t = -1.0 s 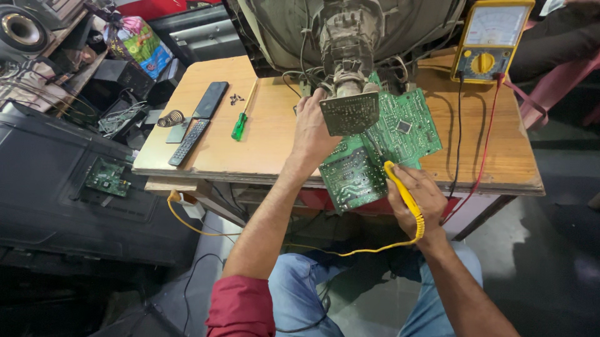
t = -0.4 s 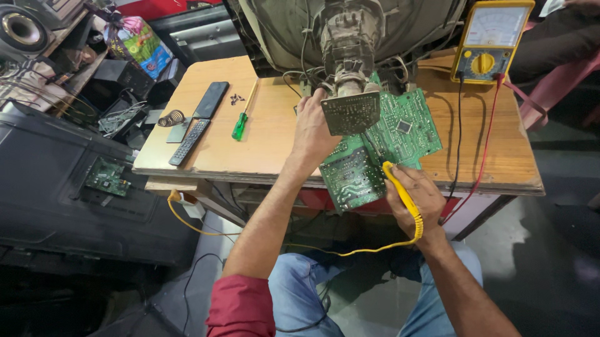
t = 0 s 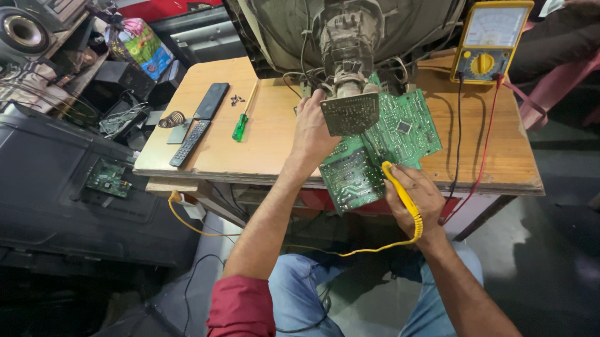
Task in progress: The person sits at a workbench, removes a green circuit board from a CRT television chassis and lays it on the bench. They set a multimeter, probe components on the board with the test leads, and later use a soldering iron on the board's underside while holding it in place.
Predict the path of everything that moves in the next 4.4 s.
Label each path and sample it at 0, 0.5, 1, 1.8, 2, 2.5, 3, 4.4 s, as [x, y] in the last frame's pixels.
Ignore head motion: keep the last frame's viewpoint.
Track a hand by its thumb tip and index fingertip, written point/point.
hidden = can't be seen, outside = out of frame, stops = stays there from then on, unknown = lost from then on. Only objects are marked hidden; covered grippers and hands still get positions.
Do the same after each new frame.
yellow soldering iron: [397, 184] [399, 185] [408, 189] [408, 187] [405, 187] stops
left hand: [344, 123]/[345, 111] [344, 122]/[345, 107] [352, 123]/[349, 108] [353, 121]/[349, 109] [353, 122]/[349, 109] [352, 121]/[351, 107] [353, 120]/[353, 100] [355, 116]/[353, 97]
right hand: [387, 181]/[392, 167] [389, 181]/[395, 167] [399, 189]/[405, 174] [399, 186]/[402, 172] [398, 189]/[396, 176] [404, 200]/[391, 182] stops

